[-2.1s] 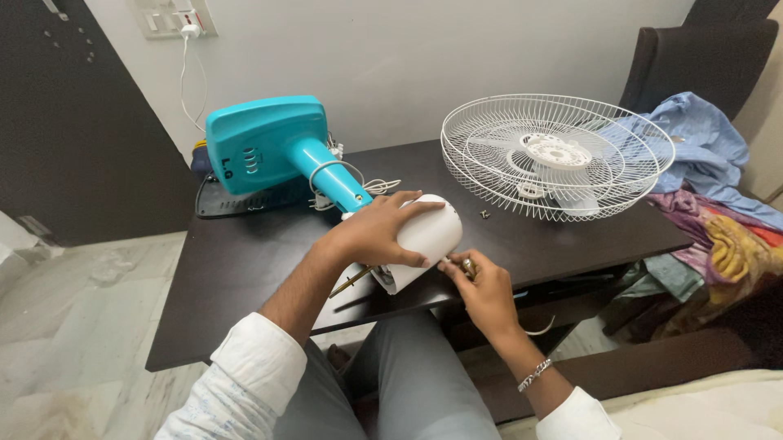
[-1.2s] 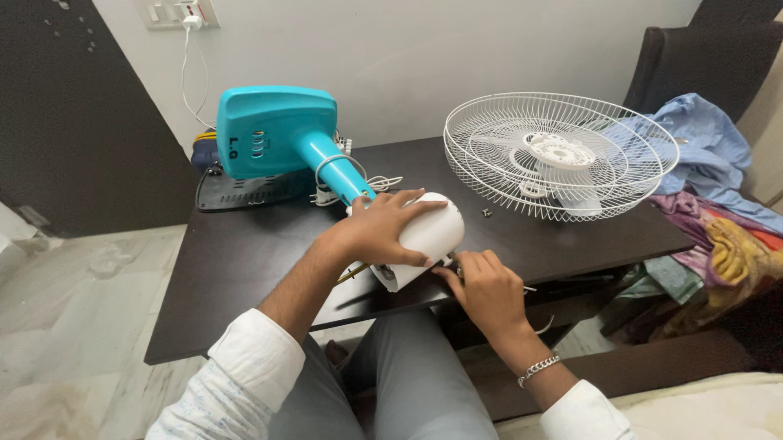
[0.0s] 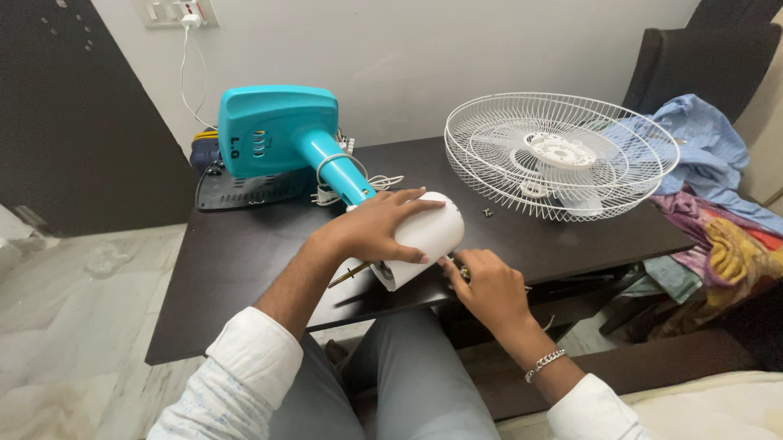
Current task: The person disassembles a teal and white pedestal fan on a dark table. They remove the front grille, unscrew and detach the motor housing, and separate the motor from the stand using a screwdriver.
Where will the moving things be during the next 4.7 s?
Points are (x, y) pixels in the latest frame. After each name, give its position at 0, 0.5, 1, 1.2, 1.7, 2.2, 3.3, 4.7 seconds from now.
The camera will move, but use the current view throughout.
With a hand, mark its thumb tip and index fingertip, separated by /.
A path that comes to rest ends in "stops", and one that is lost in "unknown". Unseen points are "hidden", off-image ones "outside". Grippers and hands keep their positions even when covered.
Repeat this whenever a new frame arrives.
left hand: (425, 263)/(441, 202) (421, 265)/(440, 201) (422, 267)/(438, 202) (421, 266)/(439, 203) (418, 265)/(437, 203) (408, 245)/(420, 211) (401, 266)/(410, 216) (399, 272)/(407, 219)

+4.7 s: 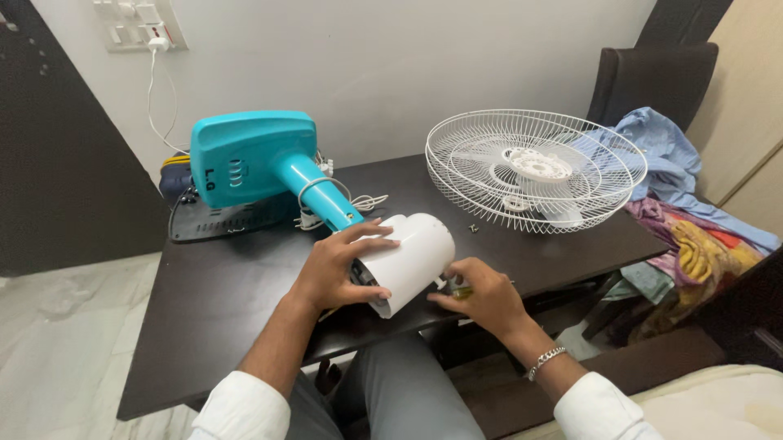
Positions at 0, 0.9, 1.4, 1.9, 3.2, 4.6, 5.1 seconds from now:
right hand: (435, 296)/(453, 274) (434, 294)/(454, 290) (433, 292)/(448, 282) (437, 292)/(449, 282) (435, 292)/(451, 286) (437, 292)/(457, 290) (437, 296)/(451, 287)

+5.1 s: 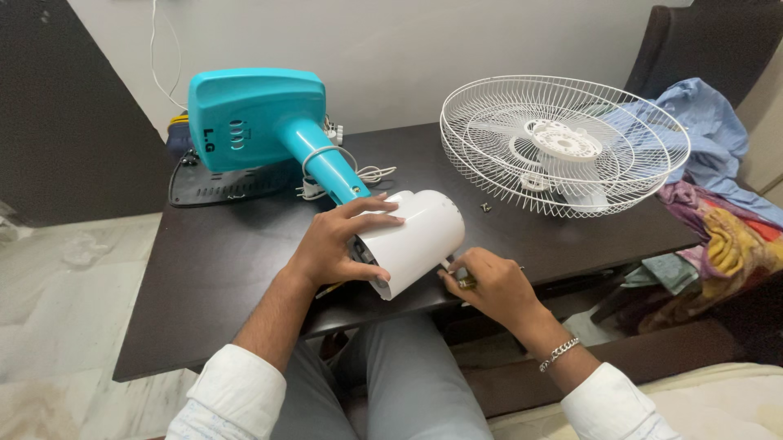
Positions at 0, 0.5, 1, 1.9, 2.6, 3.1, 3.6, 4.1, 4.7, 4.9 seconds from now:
yellow-handled screwdriver: (466, 281) (465, 285) (465, 284) (520, 231) (505, 219) (607, 147) (593, 182) (496, 216) (493, 231) (493, 228)
small white oscillation knob: (447, 264) (447, 268) (452, 269) (501, 215) (487, 216) (552, 151) (523, 149) stops
left hand: (391, 289)/(399, 224) (392, 287)/(399, 224) (392, 287)/(399, 224) (391, 289)/(399, 225) (391, 289)/(399, 224) (393, 288)/(400, 226) (391, 285)/(400, 225) (369, 235)/(374, 209) (359, 219)/(364, 210) (359, 218)/(364, 212)
right hand: (444, 276)/(458, 266) (439, 287)/(450, 267) (444, 279)/(467, 280) (502, 229)/(504, 212) (483, 218)/(490, 211) (572, 134)/(580, 124) (555, 170)/(563, 172) (463, 212)/(470, 195) (488, 228)/(481, 217) (485, 223)/(484, 212)

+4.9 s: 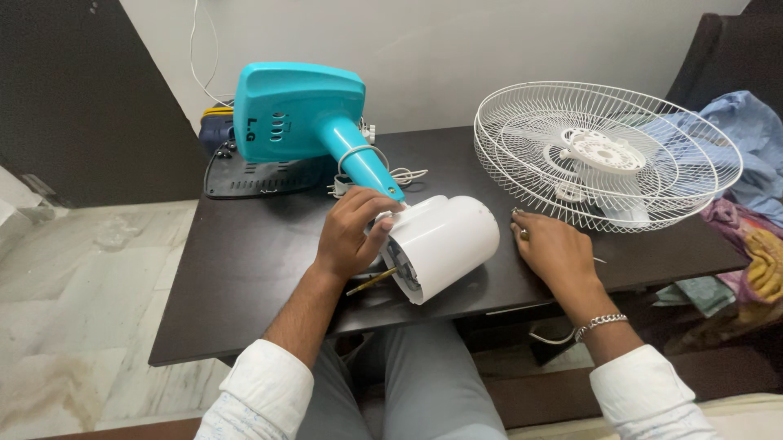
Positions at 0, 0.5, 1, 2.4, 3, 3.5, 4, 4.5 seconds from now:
teal fan stand with motor: (339, 136) (339, 137) (341, 134) (340, 138) (341, 137) (337, 131) (302, 128) (265, 118)
white motor housing cover: (444, 244) (443, 244) (445, 244) (442, 245) (440, 246) (437, 249) (468, 219) (568, 157)
yellow-handled screwdriver: (524, 233) (514, 234) (512, 228) (530, 229) (494, 249) (494, 252) (525, 229) (646, 179)
left hand: (395, 218)/(397, 211) (393, 216)/(395, 211) (394, 215)/(397, 211) (373, 194)/(370, 194) (360, 166)/(368, 181) (373, 160)/(371, 180) (344, 150)/(351, 173) (301, 134)/(315, 142)
right hand: (516, 228)/(515, 217) (503, 229)/(501, 213) (500, 226)/(502, 206) (501, 224)/(510, 212) (471, 281)/(454, 210) (474, 269)/(453, 218) (499, 245)/(489, 191) (602, 206)/(611, 121)

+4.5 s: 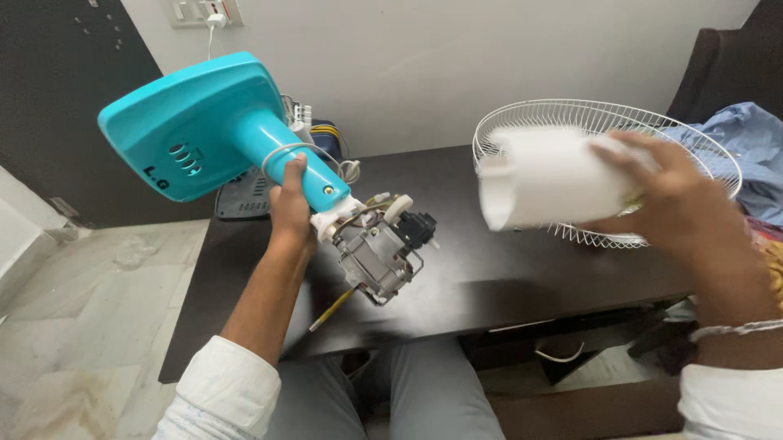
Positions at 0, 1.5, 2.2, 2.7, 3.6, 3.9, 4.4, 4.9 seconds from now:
teal fan stand with motor: (263, 143) (231, 195) (226, 229) (225, 237) (230, 235) (236, 236) (230, 238) (228, 238)
white motor housing cover: (553, 177) (631, 140) stops
yellow-handled screwdriver: (633, 198) (556, 190) (414, 234) (418, 235) stops
white power cord: (347, 171) (347, 171) (347, 171) (347, 171) (292, 206) (273, 199) (294, 215) (304, 216)
left hand: (297, 157)/(312, 164) (287, 194)/(290, 199) (288, 218)/(290, 223) (284, 240)/(287, 236) (259, 254)/(251, 248) (230, 209)/(231, 211) (298, 291)/(285, 288) (312, 224)/(283, 197)
right hand: (592, 224)/(595, 142) (499, 190)/(528, 163) (377, 256)/(387, 208) (386, 267)/(388, 210) stops

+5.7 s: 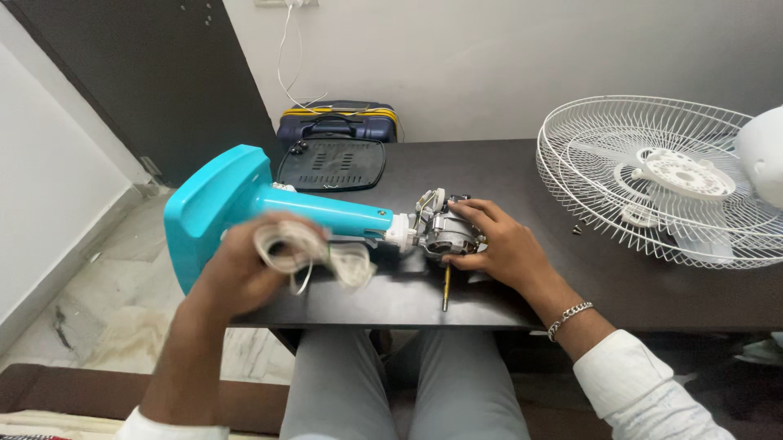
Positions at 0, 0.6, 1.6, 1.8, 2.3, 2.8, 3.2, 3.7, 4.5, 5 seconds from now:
teal fan stand with motor: (295, 210) (292, 214) (295, 223) (294, 224) (302, 236) (305, 243) (301, 238) (294, 234) (306, 228) (310, 219)
yellow-handled screwdriver: (482, 240) (482, 241) (489, 228) (489, 233) (498, 227) (502, 228) (507, 220) (510, 185) (502, 225) (501, 224)
white power cord: (312, 251) (336, 244) (317, 197) (317, 197) (317, 197) (317, 197) (317, 197) (314, 199) (113, 176) (163, 228)
left hand: (311, 255)/(314, 232) (335, 256)/(325, 253) (239, 243)/(207, 206) (202, 215)/(180, 178) (268, 170)/(271, 162) (284, 216)/(292, 211) (290, 206)/(296, 189) (284, 227)/(297, 218) (103, 200)/(105, 198) (161, 242)/(174, 252)
right hand: (445, 263)/(451, 204) (447, 263)/(451, 207) (459, 257)/(453, 211) (463, 253)/(456, 208) (472, 255)/(464, 199) (469, 265)/(467, 204) (471, 256)/(469, 195) (478, 229)/(465, 163) (467, 259)/(469, 200) (465, 257)/(469, 199)

